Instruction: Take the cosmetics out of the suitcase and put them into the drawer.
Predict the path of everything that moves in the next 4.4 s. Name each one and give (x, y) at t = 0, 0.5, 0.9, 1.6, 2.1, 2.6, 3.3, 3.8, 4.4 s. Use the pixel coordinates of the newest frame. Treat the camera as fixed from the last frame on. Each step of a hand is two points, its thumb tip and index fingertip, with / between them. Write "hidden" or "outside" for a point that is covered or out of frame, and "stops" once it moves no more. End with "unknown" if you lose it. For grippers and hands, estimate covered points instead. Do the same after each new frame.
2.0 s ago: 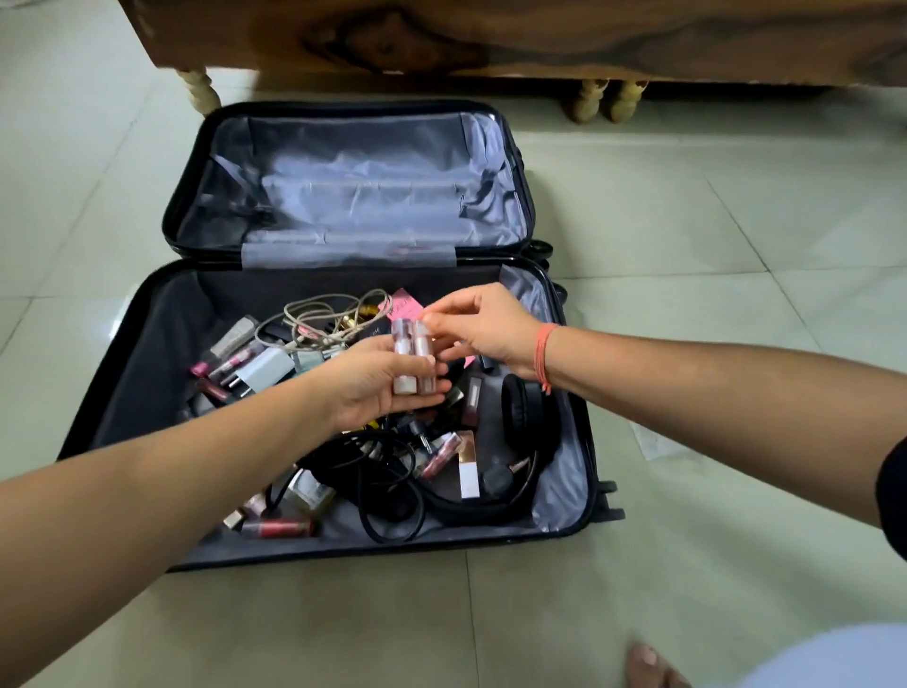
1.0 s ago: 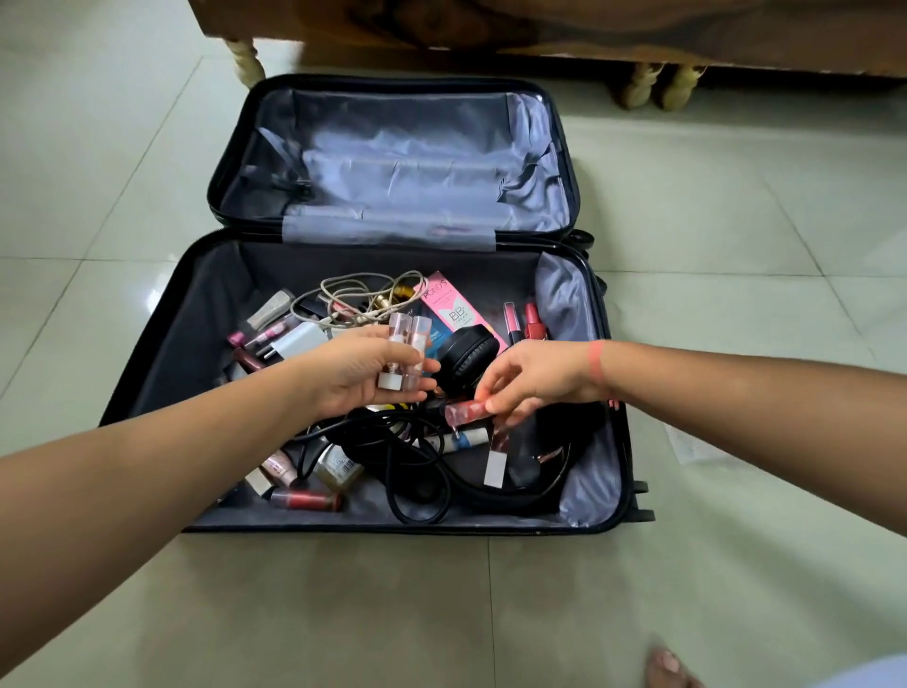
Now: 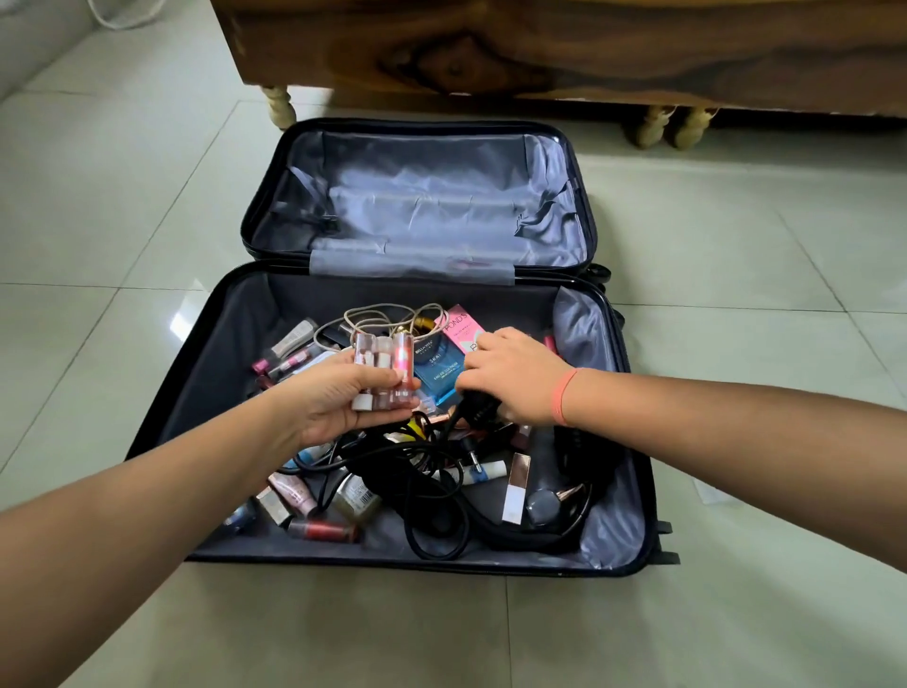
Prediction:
brown mini lipstick with white label: (363, 372) (371, 370) (357, 371) (371, 370) (340, 352) (336, 347) (241, 375) (242, 371) (271, 348)
nude mini lipstick with white label: (383, 370) (391, 370) (375, 369) (389, 369) (356, 350) (351, 344) (257, 370) (259, 367) (287, 345)
pink mini lipstick tube: (402, 366) (406, 367) (390, 365) (403, 364) (368, 341) (360, 330) (265, 356) (259, 351) (293, 331)
red mini lipstick with green sticker: hidden hidden hidden hidden hidden hidden (349, 332) (349, 332) (370, 305)
black headphones: (527, 460) (528, 458) (527, 469) (543, 467) (535, 424) stops
white charger with cable: (320, 363) (320, 363) (320, 363) (320, 363) (393, 333) (401, 335) (332, 362) (343, 384) (343, 384)
left hand: (404, 383)/(408, 368) (410, 382)/(411, 366) (399, 378)/(397, 361) (412, 377)/(408, 361) (376, 352)/(373, 343) (368, 342)/(365, 332) (280, 369)/(276, 358) (282, 367)/(285, 358) (310, 352)/(312, 339)
right hand: (497, 401)/(461, 386) (531, 421)/(487, 392) (480, 413)/(454, 412) (506, 381)/(489, 398) (450, 359)/(418, 337) (468, 316)/(467, 318) (402, 331)/(402, 335) (383, 334)/(372, 343) (369, 320)/(355, 286)

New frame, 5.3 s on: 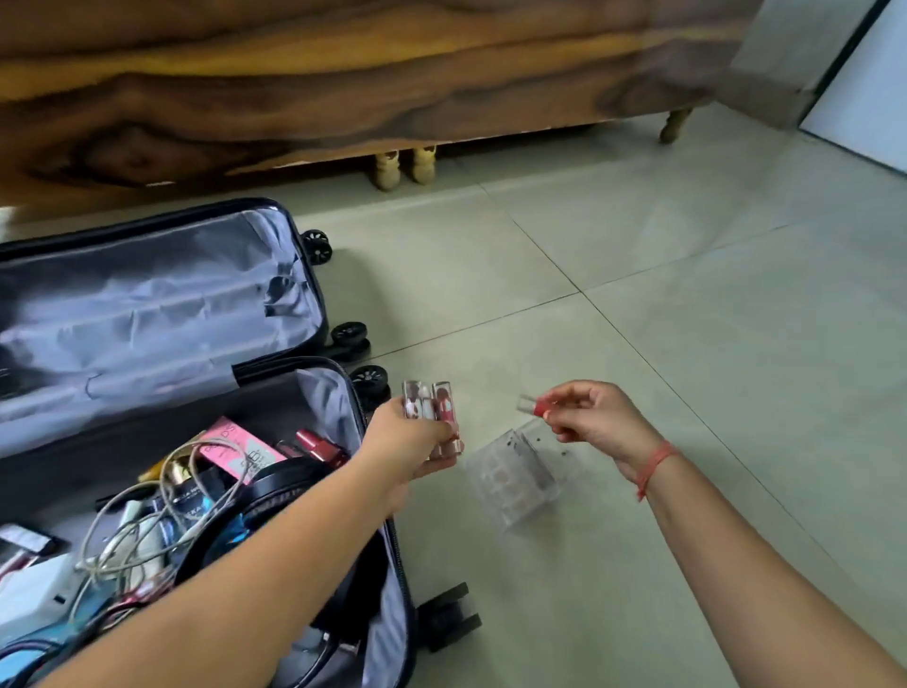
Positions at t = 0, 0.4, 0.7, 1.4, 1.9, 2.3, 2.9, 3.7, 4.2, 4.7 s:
brown mini lipstick with white label: (414, 404) (436, 432) (440, 438) (443, 451) (444, 456) (447, 463) (486, 458) (485, 465) (541, 465) (558, 460)
nude mini lipstick with white label: (429, 411) (451, 440) (457, 446) (461, 453) (459, 457) (462, 463) (504, 453) (537, 454) hidden hidden
pink mini lipstick tube: (446, 416) (469, 440) (475, 449) (489, 451) (552, 431) (534, 436) stops
red mini lipstick with green sticker: (539, 407) (539, 419) (514, 427) stops
left hand: (449, 435)/(447, 414) (469, 461)/(468, 437) (475, 469)/(476, 445) (488, 476)/(481, 450) (481, 474)/(473, 450) (485, 474)/(477, 451) (509, 484)/(507, 442) (498, 489)/(491, 463) (507, 496)/(508, 463) (496, 491)/(505, 468)
right hand: (546, 425)/(538, 409) (528, 424)/(533, 414) (519, 416)/(505, 401) (501, 433)/(499, 409) (554, 434)/(565, 408) (520, 443)/(528, 434) (504, 452)/(511, 412) (557, 469)/(549, 432) (546, 462)/(558, 435) (551, 465)/(566, 441)

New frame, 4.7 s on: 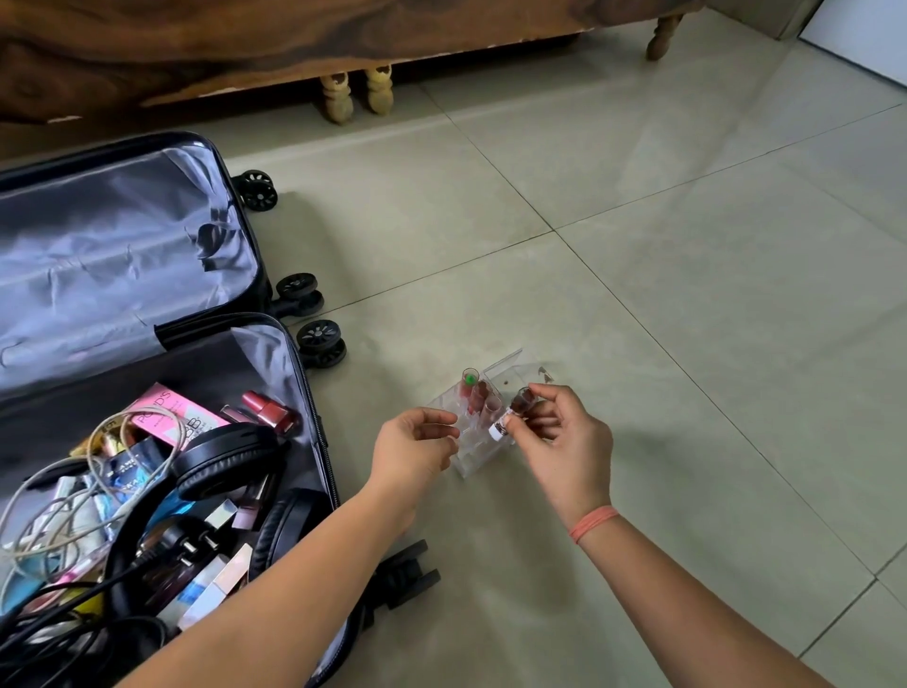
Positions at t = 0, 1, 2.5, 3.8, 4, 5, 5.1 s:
left hand: (447, 449)/(455, 425) (388, 416)/(393, 400) outside outside outside outside outside
right hand: (505, 419)/(521, 392) (411, 394)/(405, 381) outside outside outside outside outside

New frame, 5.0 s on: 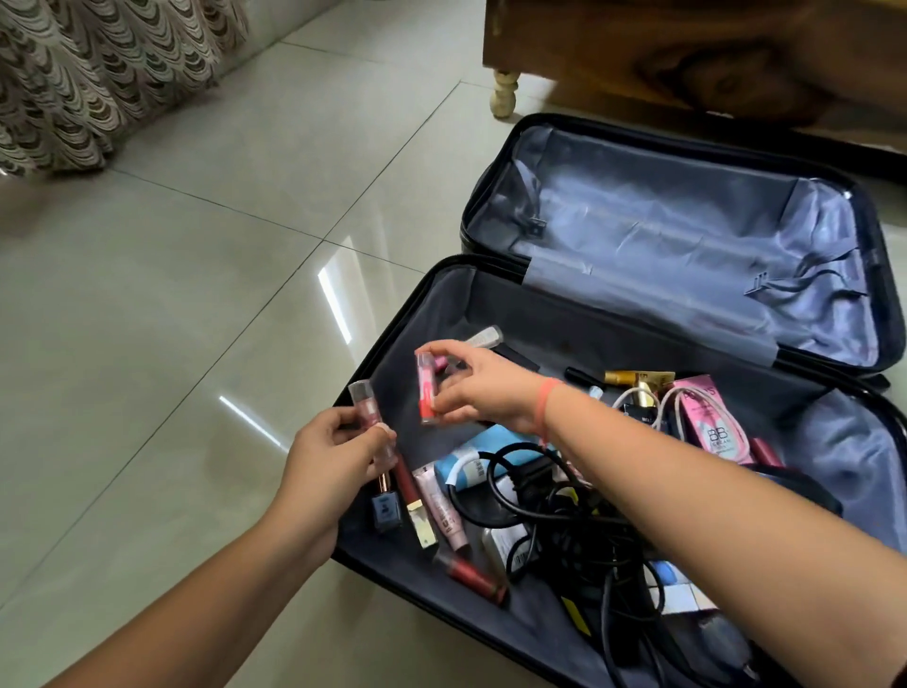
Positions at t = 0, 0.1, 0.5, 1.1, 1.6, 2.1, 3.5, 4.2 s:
mauve mini lipstick tube: (371, 421) (382, 414) (433, 400) (445, 423) (369, 431) (387, 450) (485, 470) (412, 453)
bright red mini lipstick tube: (427, 387) (442, 378) (474, 402) (503, 431) (393, 435) (408, 454) (504, 478) (431, 458)
black power adapter with cable: (595, 546) (595, 546) (595, 546) (595, 546) (600, 557) (623, 512) (716, 568) (696, 587)
left hand: (386, 429)/(382, 417) (398, 426)/(394, 416) (453, 411)/(452, 401) (482, 423)/(486, 422) (423, 442)/(418, 428) (435, 468)/(426, 452) (525, 507)/(512, 488) (459, 477)/(450, 459)
right hand: (437, 412)/(414, 361) (456, 402)/(426, 348) (490, 429)/(457, 368) (513, 400)/(490, 399) (504, 567)/(461, 444) (566, 432)/(542, 374) (588, 508)/(612, 499) (587, 467)/(572, 435)

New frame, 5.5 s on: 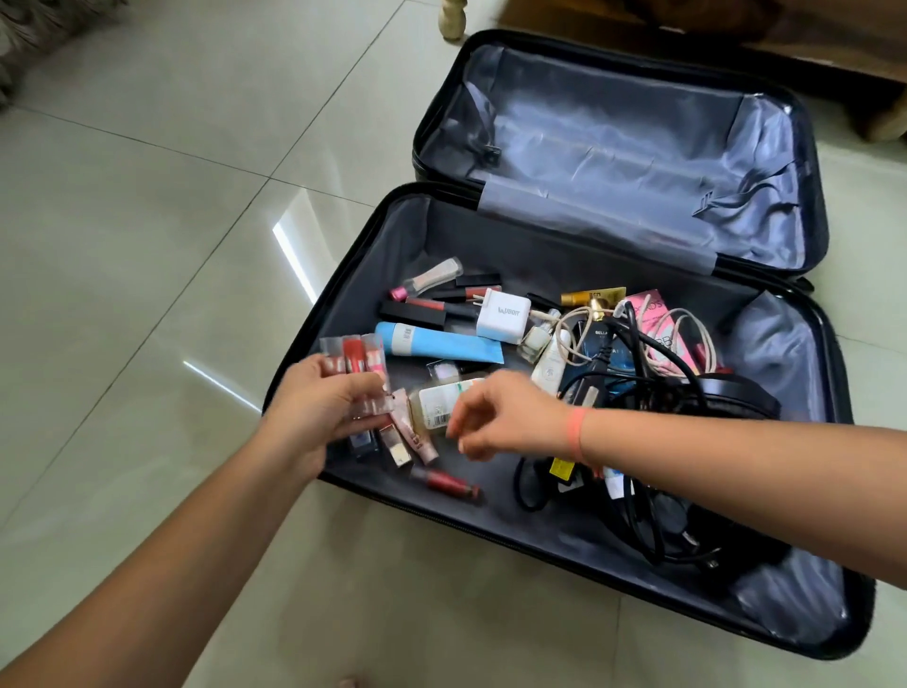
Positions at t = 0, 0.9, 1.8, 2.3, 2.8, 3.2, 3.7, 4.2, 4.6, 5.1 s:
mauve mini lipstick tube: (335, 367) (348, 389) (679, 358) outside outside (900, 453) outside (906, 462) outside (905, 475)
bright red mini lipstick tube: (356, 369) (369, 391) (690, 376) outside outside (903, 468) outside outside outside outside
rose mini lipstick tube: (377, 372) (389, 398) (720, 396) outside outside outside outside outside outside outside
deep red mini lipstick tube: (446, 484) (444, 474) outside outside outside outside outside outside stops
left hand: (383, 384)/(373, 368) (391, 411)/(381, 392) (725, 411)/(721, 389) outside outside outside outside outside outside outside
right hand: (461, 440)/(444, 432) (481, 506)/(414, 449) outside outside outside outside outside outside outside outside

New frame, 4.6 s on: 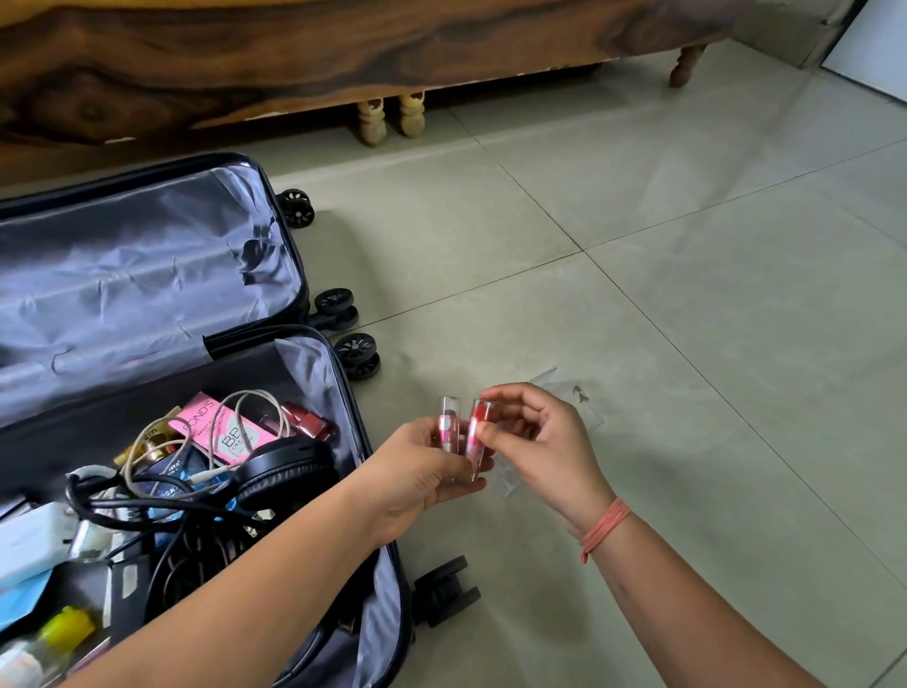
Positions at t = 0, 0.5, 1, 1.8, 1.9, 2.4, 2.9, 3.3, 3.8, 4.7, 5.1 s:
mauve mini lipstick tube: (449, 430) (430, 422) (464, 444) (523, 438) (529, 449) (530, 454) hidden hidden hidden hidden hidden
bright red mini lipstick tube: (478, 436) (518, 427) (517, 431) (516, 437) (515, 438) (515, 438) (515, 438) (515, 438) hidden hidden hidden
clear plastic lipstick box: (516, 451) (516, 451) (516, 451) (516, 451) (516, 451) (516, 451) (518, 433) (520, 429) (514, 427) (492, 363) (468, 238)
left hand: (478, 476)/(483, 442) (458, 460)/(456, 437) (470, 456)/(476, 445) (453, 420)/(468, 431) (450, 429)/(463, 436) (462, 451)/(464, 443) (489, 472)/(460, 414) (487, 469)/(461, 412) (449, 463)/(449, 424) (421, 354)/(431, 342) (373, 288)/(386, 278)
right hand: (475, 428)/(480, 397) (513, 431)/(520, 410) (490, 420)/(492, 391) (533, 431)/(545, 401) (537, 439)/(546, 411) (578, 411)/(586, 394) (562, 408)/(572, 392) (548, 408)/(559, 384) (492, 464)/(510, 409) (486, 425)/(519, 357) (460, 345)/(492, 263)

